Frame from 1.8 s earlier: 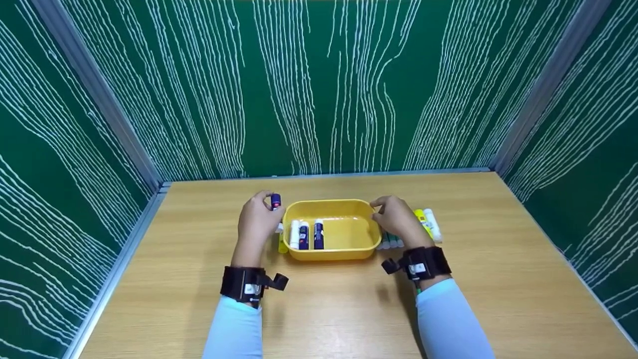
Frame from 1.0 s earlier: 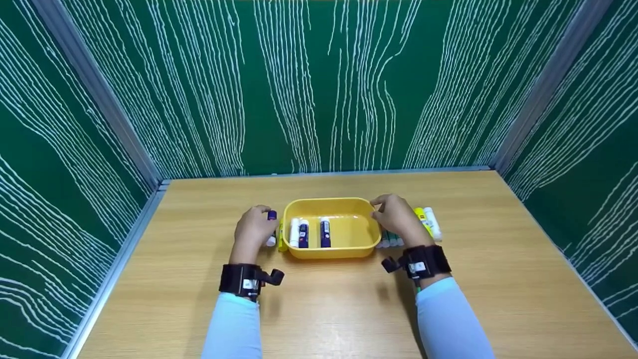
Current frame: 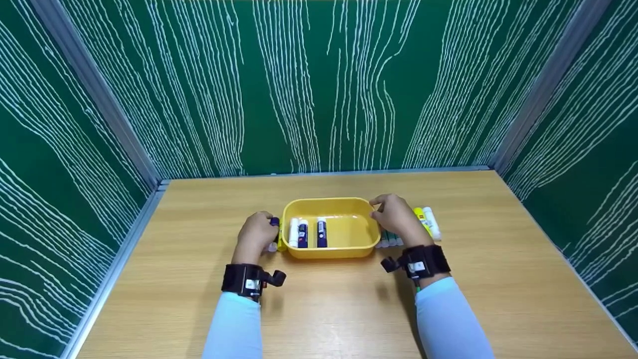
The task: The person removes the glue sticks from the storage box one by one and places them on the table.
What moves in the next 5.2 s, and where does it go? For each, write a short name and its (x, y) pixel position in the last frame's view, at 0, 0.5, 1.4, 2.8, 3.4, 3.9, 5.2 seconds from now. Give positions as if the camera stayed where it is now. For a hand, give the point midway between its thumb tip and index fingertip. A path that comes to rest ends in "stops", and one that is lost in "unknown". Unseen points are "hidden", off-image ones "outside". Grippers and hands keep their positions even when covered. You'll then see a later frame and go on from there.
navy glue stick with white cap: (322, 232) (322, 232) (322, 232) (322, 232) hidden hidden (326, 218)
left hand: (286, 219) (285, 218) (284, 220) (319, 205) (334, 215) (335, 222) (341, 213)

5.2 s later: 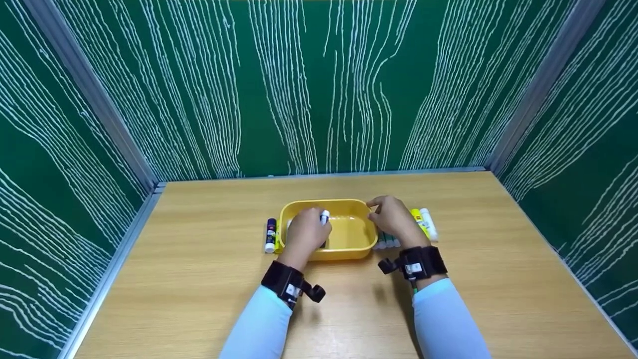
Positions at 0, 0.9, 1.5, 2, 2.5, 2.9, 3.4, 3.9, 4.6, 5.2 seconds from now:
navy glue stick with white cap: (324, 219) (293, 204) (265, 205) (261, 218) (263, 231) stops
left hand: (339, 215) (308, 197) (280, 198) (273, 213) (273, 218) (274, 220) (271, 224) (271, 219) (279, 206) (319, 212)

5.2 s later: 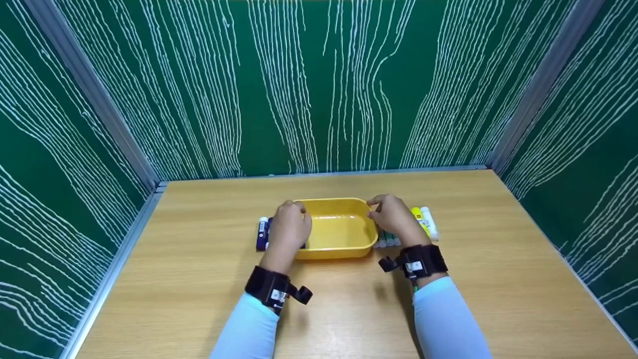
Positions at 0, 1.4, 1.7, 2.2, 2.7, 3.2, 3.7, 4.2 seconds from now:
navy glue stick with white cap: hidden (315, 232) (315, 232) (315, 231) (314, 230) (314, 216) (283, 201) (256, 209)
left hand: (319, 211) (329, 231) (329, 228) (328, 227) (329, 224) (328, 212) (297, 195) (268, 203)

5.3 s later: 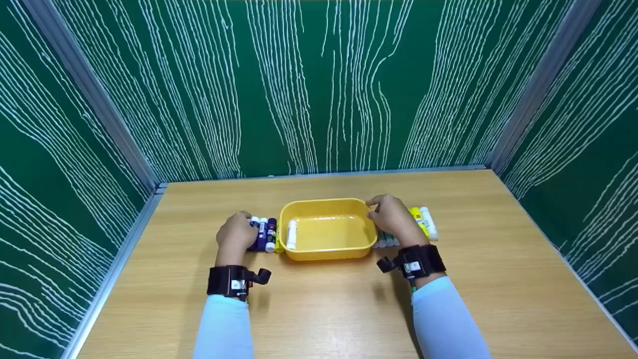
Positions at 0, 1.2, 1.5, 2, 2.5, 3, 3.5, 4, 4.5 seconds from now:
white glue stick: (292, 234) (292, 234) (292, 234) hidden hidden hidden (311, 229) stops
left hand: (264, 220) (266, 218) (277, 212) (303, 212) (316, 224) (322, 222) (322, 233) stops

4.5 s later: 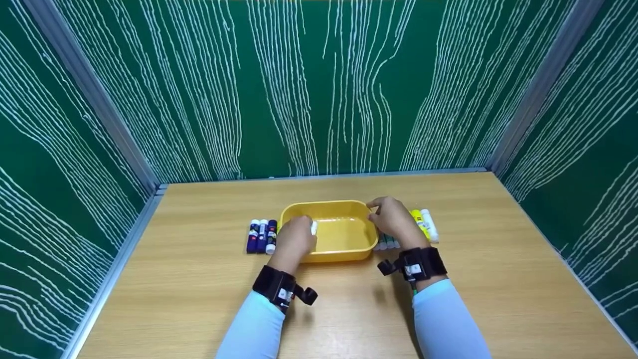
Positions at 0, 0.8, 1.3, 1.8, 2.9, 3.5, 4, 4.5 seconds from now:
white glue stick: (314, 229) (312, 214) (294, 205) (278, 202) (242, 213) (244, 222) (245, 227) (245, 228)
left hand: (325, 233) (325, 213) (308, 203) (291, 199) (253, 212) (255, 222) (256, 227) (257, 228)

